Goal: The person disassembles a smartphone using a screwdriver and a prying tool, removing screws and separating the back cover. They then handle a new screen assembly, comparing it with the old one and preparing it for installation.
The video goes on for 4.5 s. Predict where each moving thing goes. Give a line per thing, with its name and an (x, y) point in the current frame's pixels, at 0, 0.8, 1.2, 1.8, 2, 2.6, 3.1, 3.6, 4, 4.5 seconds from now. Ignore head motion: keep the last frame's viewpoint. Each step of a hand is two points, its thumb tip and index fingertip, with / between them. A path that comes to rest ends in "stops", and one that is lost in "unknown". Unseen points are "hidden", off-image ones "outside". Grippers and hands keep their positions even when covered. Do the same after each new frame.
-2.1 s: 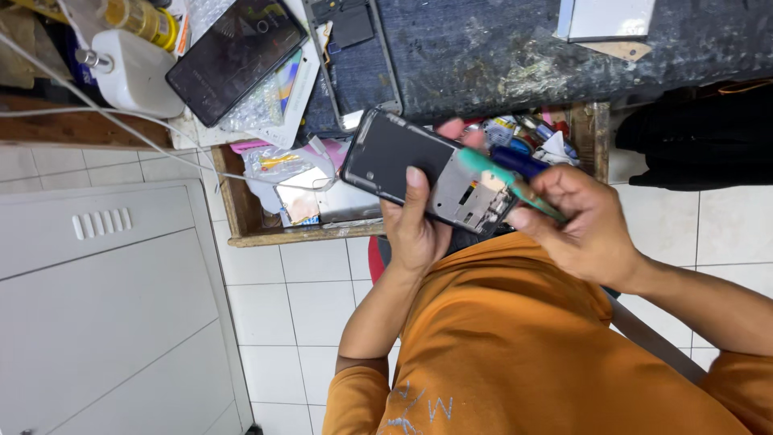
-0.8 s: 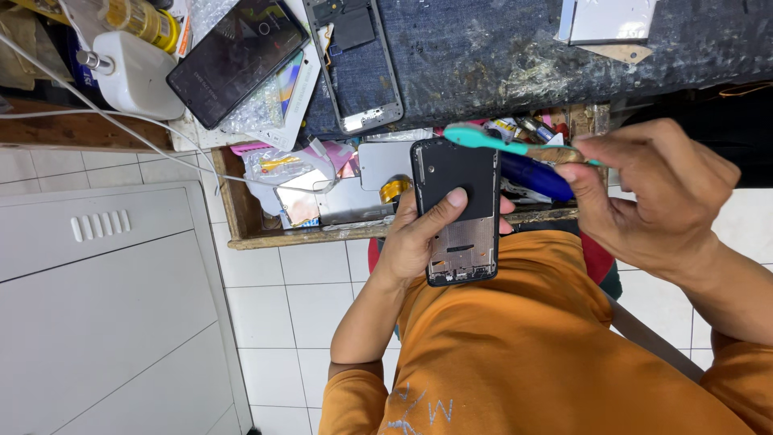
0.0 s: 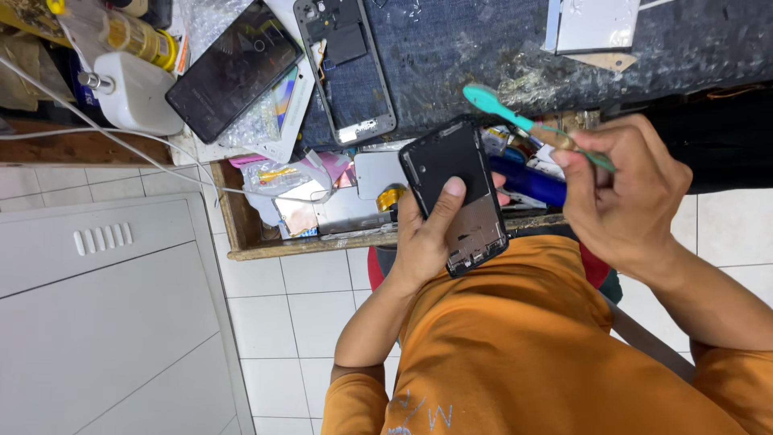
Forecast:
black phone chassis with metal plate: (454, 197) (455, 53) (437, 52) (402, 41) (399, 44) (460, 73) (455, 66) (394, 83) (442, 70) (491, 19)
teal toothbrush: (537, 129) (486, 232) (516, 172) (457, 215) (472, 192) (464, 204) (458, 207) (455, 205) (475, 211) (475, 211)
left hand: (461, 180)/(487, 168) (388, 7)/(500, 19) (370, 0)/(480, 14) (322, 34)/(427, 3) (324, 25)/(429, 5) (390, 23)/(499, 26) (411, 29)/(473, 41) (385, 22)/(464, 1) (404, 19)/(449, 14) outside
right hand: (559, 158)/(574, 152) (511, 219)/(511, 208) (562, 166)/(564, 151) (503, 202)/(499, 197) (500, 200)/(494, 187) (483, 204)/(473, 186) (483, 207)/(472, 187) (489, 203)/(478, 183) (448, 198)/(482, 133) (487, 87)/(507, 49)

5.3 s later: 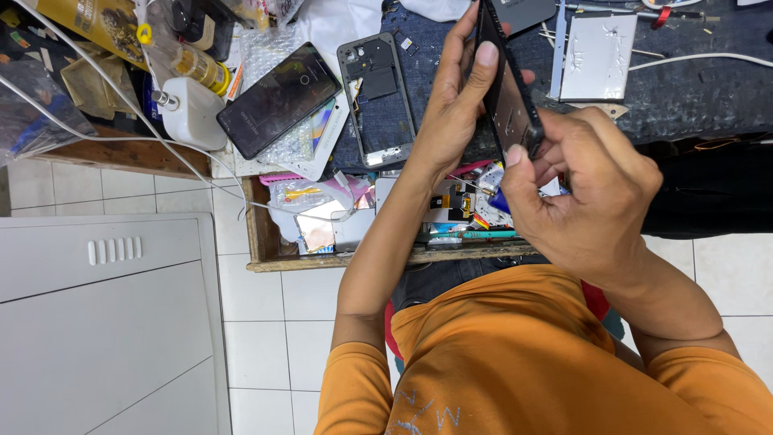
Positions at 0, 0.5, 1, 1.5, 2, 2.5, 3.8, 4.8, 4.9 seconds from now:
black phone chassis with metal plate: (506, 79) (539, 118) (553, 115) (555, 117) (542, 123) (453, 151) (497, 142) (515, 136) (516, 134)
dark smartphone with round camera: (279, 100) (291, 88) (262, 72) (259, 76) (249, 92) (249, 92) (238, 82) (242, 88) (257, 85)
left hand: (491, 51)/(480, 1) (311, 126)/(247, 53) (291, 93)/(213, 60) (290, 95)/(216, 65) (409, 142)/(365, 100) (460, 162)/(393, 79) (249, 126)/(206, 122) (229, 16)/(175, 7) (255, 12)/outside
right hand: (516, 140)/(530, 112) (590, 130)/(591, 120) (606, 129)/(609, 124) (606, 131)/(610, 125) (593, 151)/(599, 141) (487, 215)/(495, 187) (550, 183)/(551, 161) (569, 175)/(566, 161) (571, 176)/(568, 160)

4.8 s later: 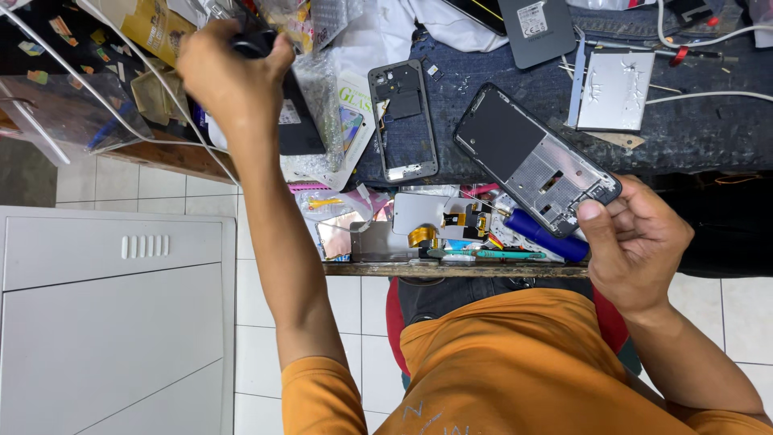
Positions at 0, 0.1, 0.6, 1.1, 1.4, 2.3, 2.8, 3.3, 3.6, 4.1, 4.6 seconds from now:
black phone chassis with metal plate: (536, 160) (538, 157) (543, 152) (516, 31) (505, 55) (498, 52) (503, 59) (502, 57) (495, 57) stops
dark smartphone with round camera: (287, 103) (300, 101) (310, 96) stops
left hand: (284, 41)/(239, 32) (305, 38)/(250, 15) (345, 45)/(282, 5) (429, 54)/(426, 26) (429, 34)/(435, 20) (465, 74)/(462, 49) (464, 84)/(461, 57) (463, 86)/(459, 60) (458, 85)/(455, 58) stops
right hand: (587, 199)/(585, 186) (589, 200)/(587, 186) (594, 192)/(593, 173) (606, 18)/outside (563, 26)/(543, 18) (542, 7)/(541, 21) (551, 13)/(550, 27) (553, 11)/(550, 28) outside/(545, 8) (542, 11)/(539, 20) (541, 11)/(534, 14)

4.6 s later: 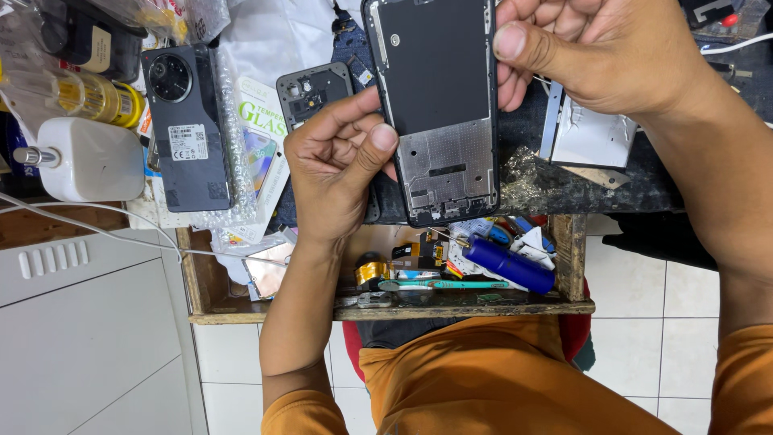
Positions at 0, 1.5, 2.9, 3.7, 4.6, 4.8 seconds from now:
black phone chassis with metal plate: (437, 106) (447, 119) (494, 236) (478, 227) (499, 239) (491, 234)
thin light-blue prying blade: (551, 118) (551, 118) (637, 75) (598, 216) (605, 211) (615, 206)
left hand: (386, 135)/(380, 100) (428, 209)/(413, 133) (535, 252)/(499, 185) (517, 255)/(504, 170) (530, 250)/(482, 197) (526, 250)/(482, 175)
right hand: (505, 38)/(495, 36) (489, 69)/(488, 66) (660, 27)/(642, 45) (582, 219)/(573, 208) (566, 208)/(566, 209) (574, 202)/(573, 202)

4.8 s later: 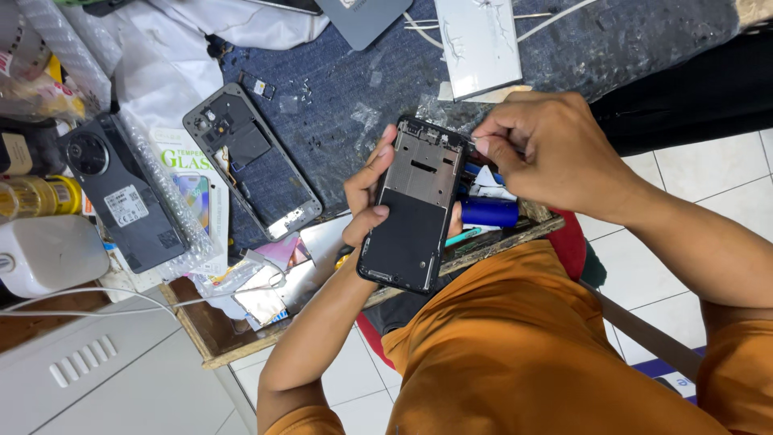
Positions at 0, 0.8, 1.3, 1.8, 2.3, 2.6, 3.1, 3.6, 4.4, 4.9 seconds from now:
black phone chassis with metal plate: (414, 204) (415, 203) (413, 197) (432, 151) (433, 112) (439, 38) (387, 44) (399, 45) stops
thin light-blue prying blade: (473, 141) (427, 121) hidden hidden hidden (456, 30) stops
bubble wrap pouch with handwriting: hidden hidden hidden hidden hidden hidden hidden hidden (306, 284) (390, 267)
left hand: (461, 207)/(389, 152) (467, 204)/(392, 149) (458, 212)/(366, 201) (442, 200)/(416, 149) (393, 154)/(398, 117) (345, 203)/(315, 166) (168, 319)/(145, 306) outside (326, 307)/(312, 299) (444, 293)/(356, 206)
right hand: (484, 145)/(483, 146) (448, 120)/(438, 117) (428, 124)/(420, 115) unknown

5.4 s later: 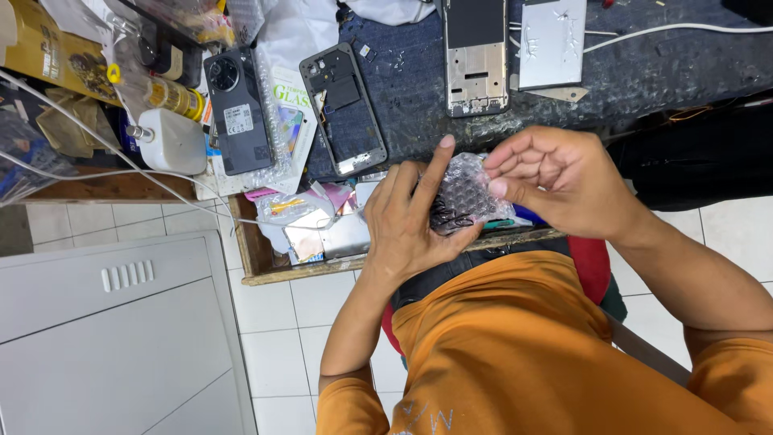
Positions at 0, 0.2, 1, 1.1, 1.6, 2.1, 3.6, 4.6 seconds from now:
bubble wrap pouch with handwriting: (465, 193) (460, 195) (469, 194) (468, 195) (467, 218) (462, 258) (456, 230) (436, 206)
left hand: (480, 221)/(443, 138) (476, 213)/(427, 138) (445, 191)/(431, 142) (442, 191)/(427, 144) (436, 213)/(420, 163) (445, 246)/(443, 221) (490, 270)/(410, 217) (432, 248)/(399, 181)
right hand: (497, 187)/(489, 167) (507, 163)/(497, 144) (496, 147)/(487, 130) (493, 147)/(484, 130) (484, 175)/(475, 160) (476, 224)/(472, 217) (471, 201)/(466, 194) (501, 152)/(504, 164)

